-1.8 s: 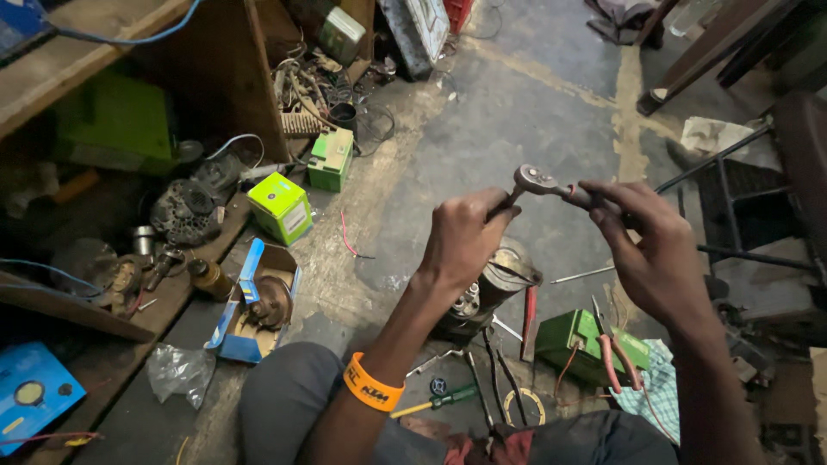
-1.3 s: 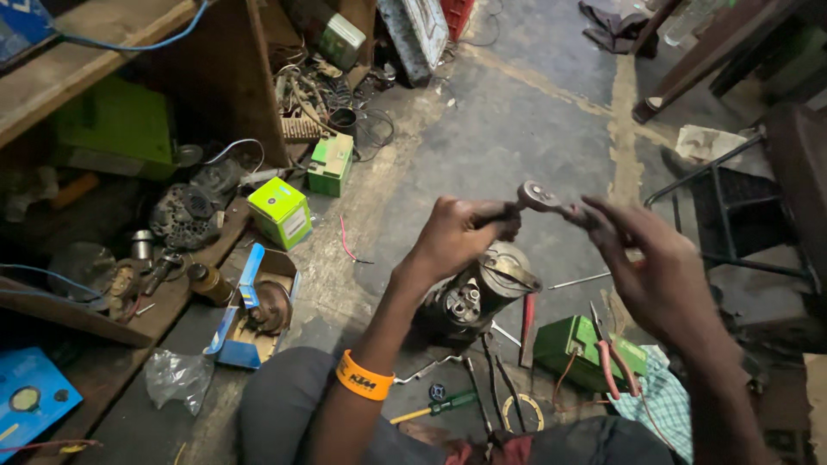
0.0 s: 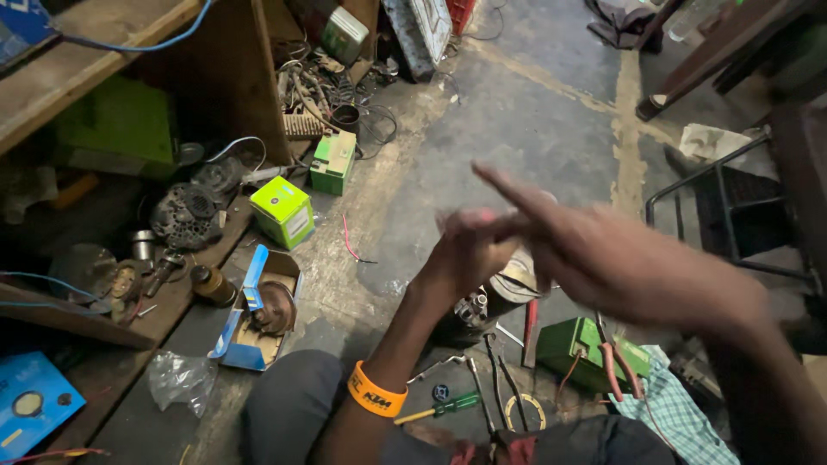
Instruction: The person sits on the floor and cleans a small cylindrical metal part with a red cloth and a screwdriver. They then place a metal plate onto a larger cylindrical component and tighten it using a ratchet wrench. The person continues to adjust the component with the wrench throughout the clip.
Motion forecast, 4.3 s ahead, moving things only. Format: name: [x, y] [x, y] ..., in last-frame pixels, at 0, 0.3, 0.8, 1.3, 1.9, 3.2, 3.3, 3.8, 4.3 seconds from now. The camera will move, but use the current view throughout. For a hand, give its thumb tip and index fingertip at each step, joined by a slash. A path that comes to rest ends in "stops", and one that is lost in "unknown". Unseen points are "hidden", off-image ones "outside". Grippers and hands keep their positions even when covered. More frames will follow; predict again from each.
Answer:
ratchet wrench with extension bar: hidden [550, 210] [533, 203] [549, 204] [545, 201] [555, 208] [560, 208] [537, 206] [523, 197]
left hand: [528, 235]/[533, 220] [526, 230]/[526, 219] [530, 236]/[529, 222] [515, 228]/[523, 216] [525, 239]/[528, 232] [519, 233]/[525, 230] [520, 231]/[526, 229] [507, 245]/[511, 226] [507, 229]/[509, 233]
right hand: [528, 245]/[490, 156] [581, 215]/[550, 137] [556, 213]/[514, 113] [588, 231]/[562, 157] [576, 194]/[537, 119] [589, 226]/[566, 162] [607, 231]/[580, 168] [563, 298]/[528, 248] [517, 151]/[515, 154]

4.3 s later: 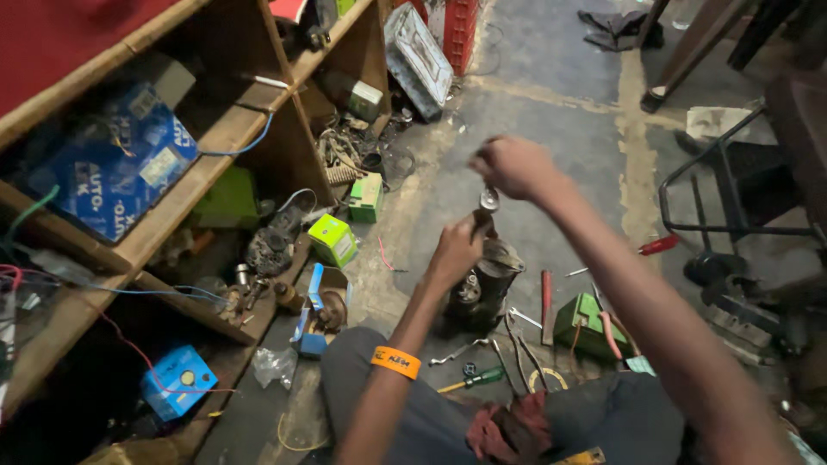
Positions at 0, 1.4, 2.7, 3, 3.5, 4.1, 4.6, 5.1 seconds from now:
ratchet wrench with extension bar: [488, 198] [491, 196] [458, 194] [481, 220] [485, 232] [496, 219] [494, 225] [493, 226]
left hand: [483, 224]/[487, 227] [502, 292]/[466, 237] [473, 245]/[474, 240] [476, 248]/[477, 237] [497, 291]/[471, 252] [497, 283]/[473, 255] stops
right hand: [472, 166]/[476, 168] [462, 159]/[447, 162] [453, 209]/[460, 196] [479, 233]/[477, 219] [490, 229]/[491, 222] [502, 226]/[501, 221] [498, 218]/[500, 216] [510, 220]/[492, 222]

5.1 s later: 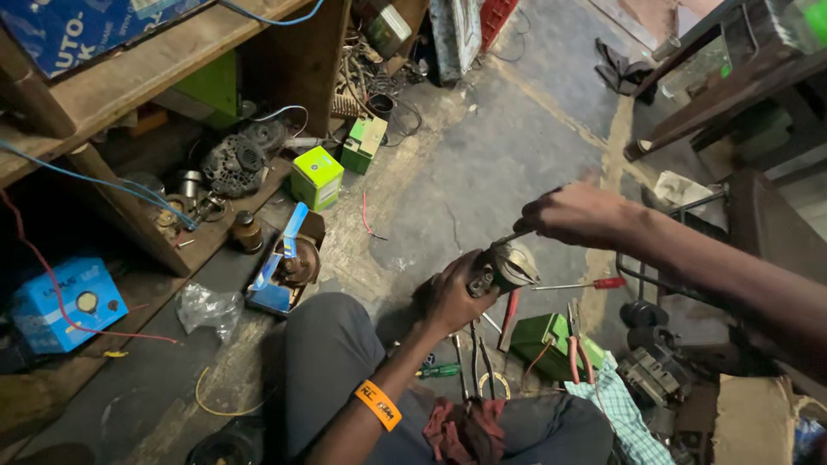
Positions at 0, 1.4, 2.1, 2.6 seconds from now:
ratchet wrench with extension bar: [521, 232] [542, 222] [544, 228] [564, 228]
cylindrical metal starter motor: [492, 274] [494, 272] [498, 269] [510, 275]
left hand: [497, 288]/[481, 250] [499, 287]/[485, 248] [511, 280]/[490, 237] [528, 235]/[541, 228]
right hand: [543, 233]/[521, 228] [535, 213]/[534, 216] [551, 243]/[541, 217] [570, 245]/[567, 236]

